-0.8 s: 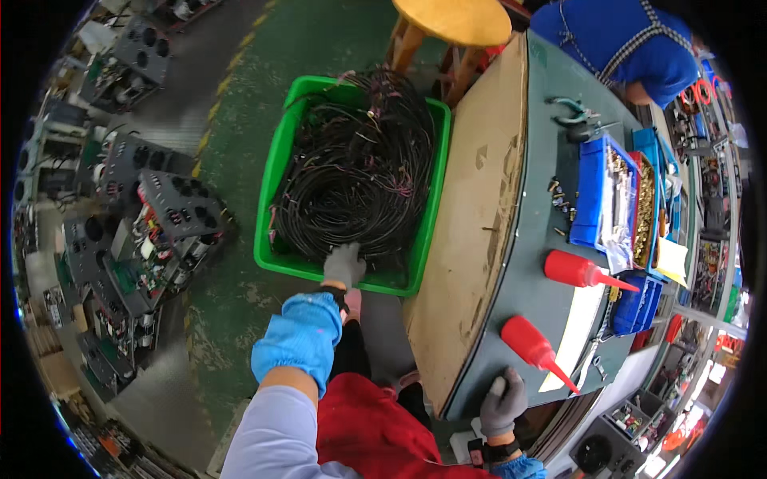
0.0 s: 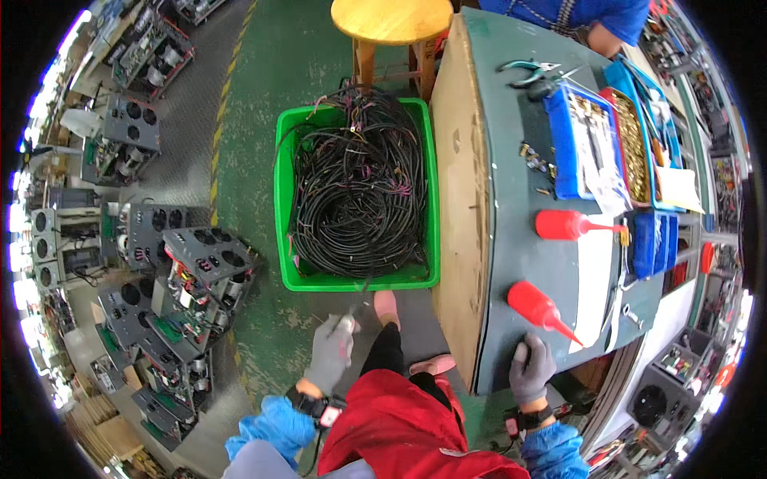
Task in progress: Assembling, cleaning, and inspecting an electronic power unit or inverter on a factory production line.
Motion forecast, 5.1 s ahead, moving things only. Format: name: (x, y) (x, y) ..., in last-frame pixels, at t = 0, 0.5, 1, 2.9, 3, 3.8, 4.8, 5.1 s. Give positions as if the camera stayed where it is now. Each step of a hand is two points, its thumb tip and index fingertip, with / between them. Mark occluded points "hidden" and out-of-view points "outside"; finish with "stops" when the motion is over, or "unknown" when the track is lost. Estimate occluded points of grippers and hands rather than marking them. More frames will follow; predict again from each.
black power cable: (357, 305) (458, 469) (524, 475) (620, 457) (620, 457) hidden (621, 455) (650, 441)
pneumatic screwdriver with orange coiled hose: hidden hidden hidden outside outside (609, 478) (617, 463) (626, 460)
left hand: (348, 319)/(356, 330) outside outside (611, 464)/(605, 464) (610, 465)/(604, 465) (588, 449)/(583, 453) (615, 463)/(607, 464) (646, 450)/(636, 450)
right hand: (525, 345)/(529, 337) (500, 400)/(486, 402) (580, 442)/(579, 440) outside outside (620, 473)/(605, 478) (623, 461)/(615, 460) (631, 462)/(634, 448)

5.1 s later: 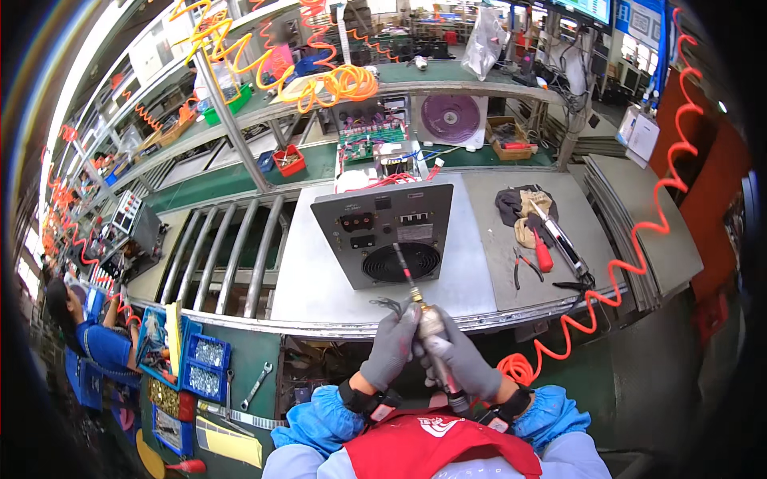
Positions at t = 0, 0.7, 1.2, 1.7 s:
black power cable: (393, 308) (351, 277) (354, 281) (351, 285)
pneumatic screwdriver with orange coiled hose: (436, 341) (382, 312) (387, 315) (386, 317)
left hand: (412, 306)/(424, 318) (366, 272)/(379, 284) (371, 276)/(382, 295) (371, 283)/(387, 293)
right hand: (430, 342)/(432, 312) (370, 309)/(390, 286) (373, 315)/(396, 291) (402, 297)/(375, 308)

